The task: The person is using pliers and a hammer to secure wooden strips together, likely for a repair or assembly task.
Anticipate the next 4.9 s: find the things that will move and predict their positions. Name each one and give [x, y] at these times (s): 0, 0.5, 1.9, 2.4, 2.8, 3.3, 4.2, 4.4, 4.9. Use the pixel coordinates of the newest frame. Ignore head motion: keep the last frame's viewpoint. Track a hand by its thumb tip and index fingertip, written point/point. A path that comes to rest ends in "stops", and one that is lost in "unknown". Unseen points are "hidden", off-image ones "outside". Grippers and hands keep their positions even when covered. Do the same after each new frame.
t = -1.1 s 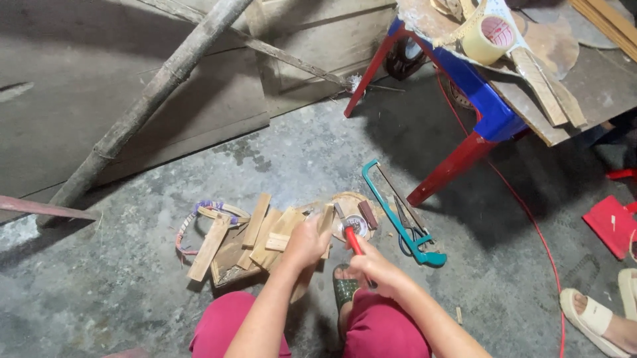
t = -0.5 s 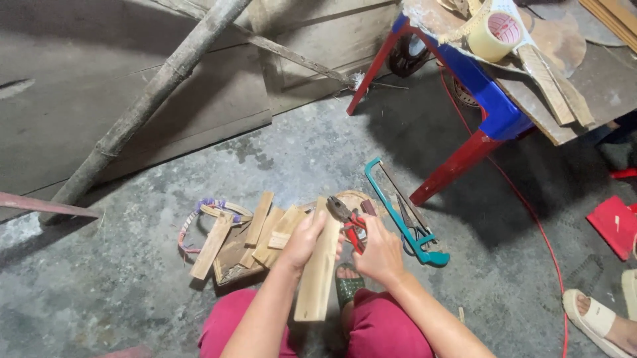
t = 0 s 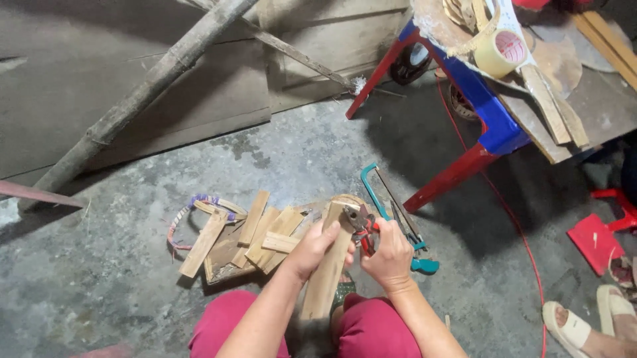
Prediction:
red-handled pliers: [364, 229] [362, 243] [359, 243] [351, 241] [361, 246] [350, 227] [342, 240] [341, 238] [340, 236]
wide pale wooden strip: [327, 263] [327, 219] [311, 271] [325, 230] [329, 221] [310, 260] [319, 261] [326, 264] [325, 266]
left hand: [335, 221]/[346, 220] [320, 223]/[322, 196] [318, 218]/[343, 241] [332, 228]/[331, 212] [339, 226]/[326, 204] [315, 209]/[337, 238] [339, 251]/[337, 236] [342, 249]/[342, 235] [341, 248]/[343, 238]
right hand: [368, 238]/[372, 221] [363, 267]/[345, 246] [365, 255]/[372, 225] [344, 270]/[349, 238] [365, 263]/[352, 252] [355, 244]/[359, 221] [358, 249]/[351, 233] [357, 248]/[353, 227] [334, 275]/[353, 227]

